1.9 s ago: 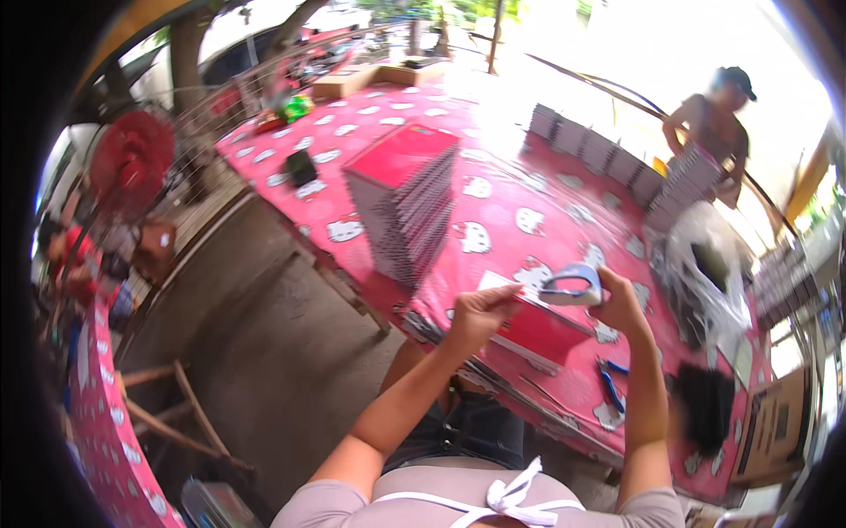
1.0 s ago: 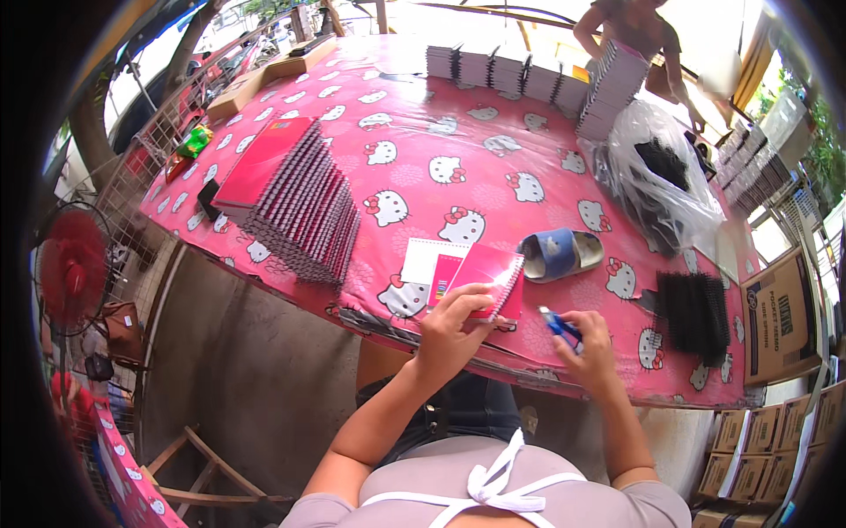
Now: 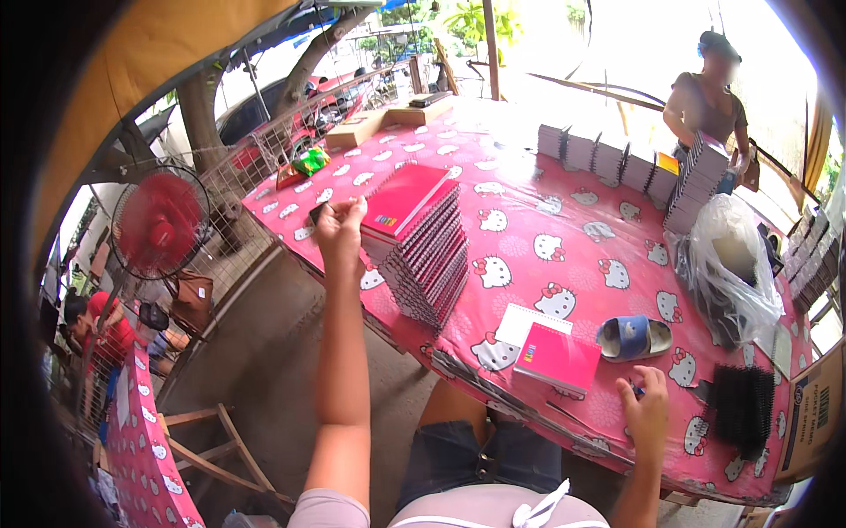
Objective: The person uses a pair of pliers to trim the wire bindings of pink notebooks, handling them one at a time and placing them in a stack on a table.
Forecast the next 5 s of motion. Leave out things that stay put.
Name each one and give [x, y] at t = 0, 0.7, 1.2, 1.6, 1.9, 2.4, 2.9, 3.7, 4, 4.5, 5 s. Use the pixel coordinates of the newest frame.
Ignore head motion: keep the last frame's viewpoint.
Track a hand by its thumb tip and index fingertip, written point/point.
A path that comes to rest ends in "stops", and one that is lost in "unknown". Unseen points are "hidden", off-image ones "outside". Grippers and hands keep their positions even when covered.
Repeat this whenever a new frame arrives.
blue slide sandal: [633, 338] [633, 338] [633, 338] [633, 338] [633, 338] [633, 338] [633, 338] [633, 338] [633, 338] [633, 338] [658, 319]
blue-handled pliers: [637, 391] [635, 421] stops
pink spiral notebook: [558, 356] [572, 351] [596, 358] [578, 337] [580, 340] [573, 356] [578, 358] stops
left hand: [361, 196]/[355, 201] [547, 349]/[529, 304] [588, 358]/[590, 330] [593, 355]/[591, 350] [591, 350]/[588, 347] [590, 358]/[586, 349] [592, 359]/[589, 350] [588, 358]/[595, 348] [588, 355]/[595, 345] [587, 357]/[586, 344] [589, 369]/[590, 348]
right hand: [619, 382]/[638, 368] [597, 359]/[613, 352] [596, 362]/[602, 356] [716, 360]/[725, 363] [709, 377]/[721, 377] [653, 365]/[653, 346] [610, 364]/[608, 355] [598, 360]/[612, 348] [598, 359]/[612, 351] [603, 351]/[610, 352] [668, 336]/[674, 327]

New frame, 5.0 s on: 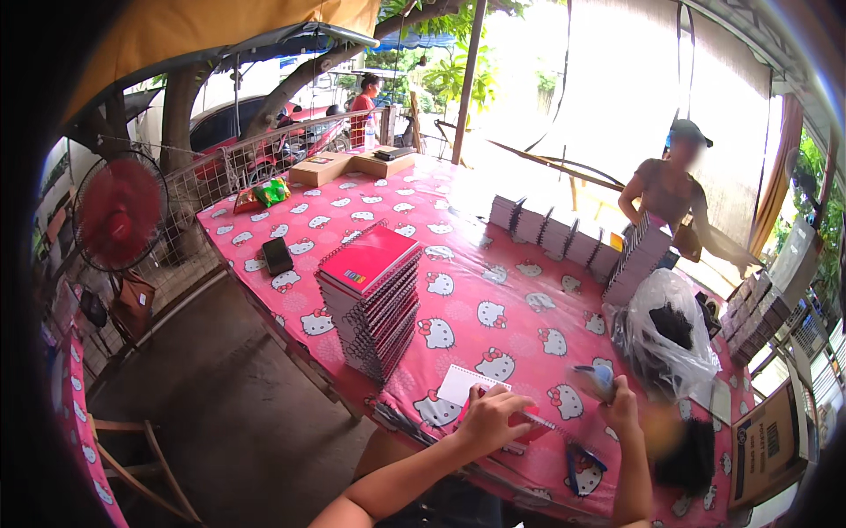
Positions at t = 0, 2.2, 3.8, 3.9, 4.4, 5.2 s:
blue slide sandal: [595, 383] [555, 389] stops
pink spiral notebook: [522, 420] [503, 421] [357, 257] stops
pink spiral notebook: hidden [467, 418] [467, 418] [467, 418] [504, 414] [497, 411]
left hand: [529, 427]/[530, 408] [499, 421]/[503, 409] [275, 291]/[282, 267] [242, 350]/[254, 307] [461, 376]/[436, 362] [495, 381]/[464, 356]
right hand: [605, 397]/[611, 389] [508, 417]/[517, 410] [509, 140]/[429, 194] [517, 243]/[484, 279] [544, 412]/[544, 416] [520, 420]/[538, 413]

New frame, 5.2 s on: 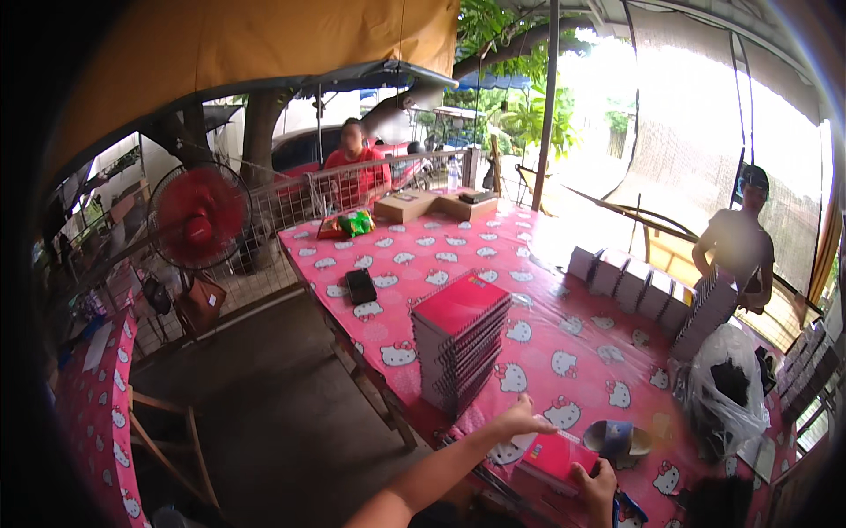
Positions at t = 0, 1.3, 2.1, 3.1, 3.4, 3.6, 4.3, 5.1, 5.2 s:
left hand: [564, 428]/[538, 401] [561, 479]/[565, 427] [551, 462]/[547, 423] [554, 460]/[535, 429] [543, 450]/[531, 417] [547, 451]/[538, 411] [576, 460]/[575, 455] [582, 462]/[581, 454] [583, 463]/[585, 448]
right hand: [579, 468]/[597, 463] [571, 482]/[607, 459] [570, 486]/[604, 455] [580, 476]/[590, 470] [600, 477]/[610, 471] [588, 478]/[603, 471] [640, 479]/[653, 465] [716, 486]/[717, 478] [697, 479]/[697, 475]

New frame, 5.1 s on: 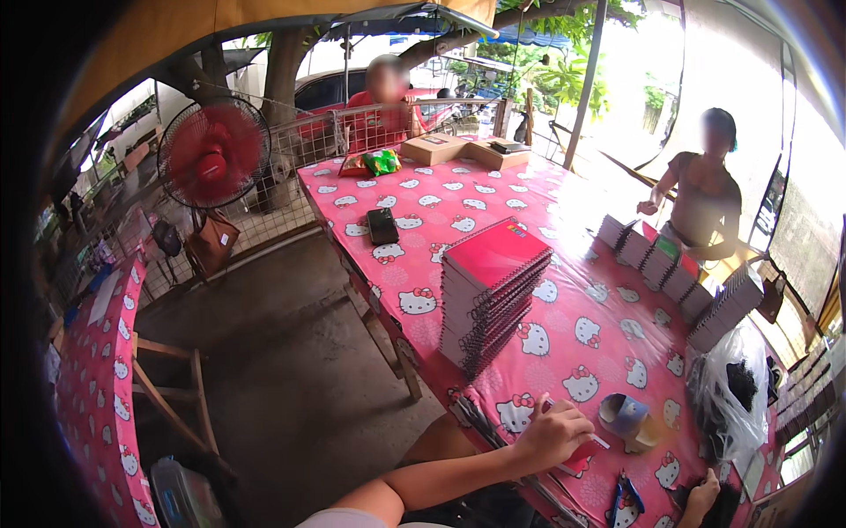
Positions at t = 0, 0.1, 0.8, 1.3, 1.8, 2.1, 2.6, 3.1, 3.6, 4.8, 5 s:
blue slide sandal: [629, 420] [629, 420] [629, 420] [629, 420] [629, 420] [629, 420] [629, 420] [627, 413] [631, 434] [602, 414] [648, 405]
pink spiral notebook: [579, 441] [578, 439] [580, 445] [584, 446] [578, 445] [576, 444] [577, 446] [579, 440] [581, 445] [560, 440] [575, 444]
left hand: [588, 438]/[588, 429] [589, 439]/[592, 423] [593, 444]/[584, 436] [593, 443]/[586, 434] [586, 441]/[586, 432] [582, 441]/[586, 433] [580, 445]/[584, 436] [581, 447]/[584, 432] [586, 452]/[585, 432] [544, 416]/[555, 403] [556, 421]/[566, 408]
right hand: [704, 483]/[706, 474] [689, 472]/[690, 467] [610, 442]/[612, 444] [600, 454]/[605, 445] [591, 450]/[606, 444] [595, 445]/[605, 444] [603, 448]/[608, 447] [628, 443]/[644, 424] [629, 449]/[639, 434] [613, 428]/[622, 402] [650, 434]/[660, 420]

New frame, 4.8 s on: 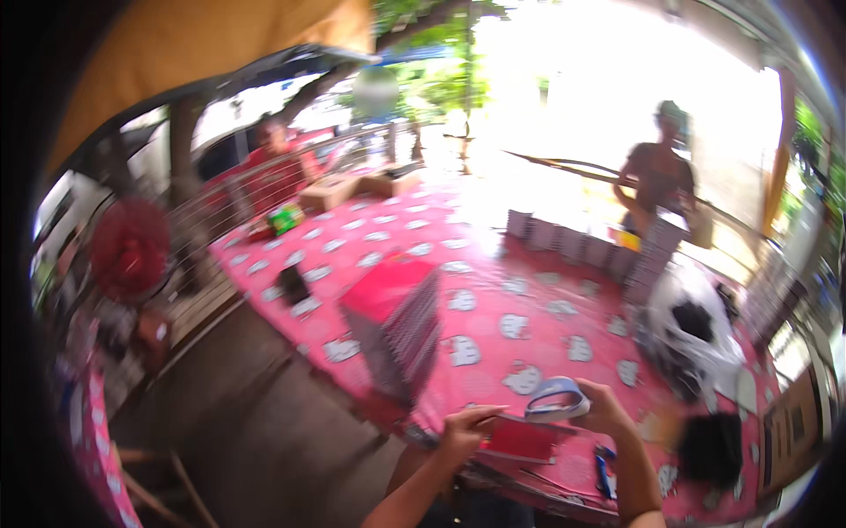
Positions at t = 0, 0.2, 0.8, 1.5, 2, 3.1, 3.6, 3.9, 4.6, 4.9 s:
blue slide sandal: [556, 400] [603, 376] [589, 399] stops
pink spiral notebook: [521, 438] [537, 438] [544, 444] [515, 440] [377, 287] [390, 288] stops
pink spiral notebook: hidden hidden [511, 439] [511, 439] [511, 439] [516, 434] [528, 434] [522, 431] [532, 426] [542, 444]
left hand: [497, 421]/[503, 405] [510, 421]/[516, 407] [538, 442]/[549, 430] [507, 437]/[511, 419] [336, 290]/[333, 283] [449, 406]/[454, 392] [470, 424]/[462, 399] [486, 439]/[485, 402] [531, 434]/[534, 425] [551, 444]/[548, 435]
right hand: [572, 410]/[571, 384] [616, 401]/[621, 385] [551, 444]/[559, 433] [532, 432]/[538, 413] [403, 256]/[413, 243] [528, 436]/[548, 424] [542, 432]/[564, 418] [521, 442]/[541, 432] [650, 437]/[663, 437] [674, 454]/[684, 450]

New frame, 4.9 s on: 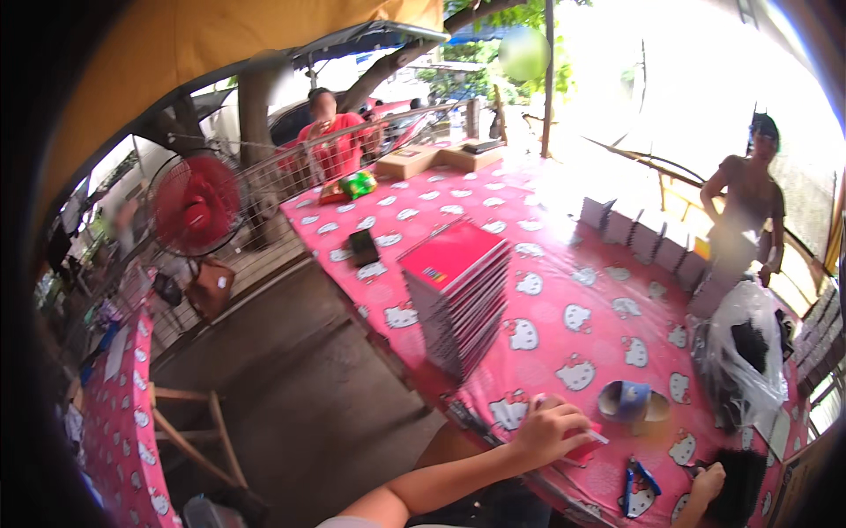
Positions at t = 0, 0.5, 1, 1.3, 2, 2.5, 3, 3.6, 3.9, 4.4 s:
blue slide sandal: [633, 403] [633, 403] [633, 403] [633, 403] [633, 403] [624, 399] [634, 387] [660, 410] [610, 393] [646, 371]
left hand: [586, 436]/[585, 425] [587, 435]/[585, 425] [583, 438]/[581, 428] [577, 439]/[577, 427] [579, 437]/[586, 422] [576, 435]/[583, 423] [584, 438]/[584, 419] [571, 424]/[574, 406] [544, 411]/[549, 394] [549, 406]/[555, 395]
right hand: [701, 472]/[711, 470] [616, 438]/[623, 424] [607, 447]/[609, 433] [597, 442]/[603, 435] [590, 438]/[602, 435] [644, 418]/[650, 407] [642, 412]/[652, 392] [631, 421]/[640, 397] [617, 417]/[620, 393] [660, 398]/[663, 383]

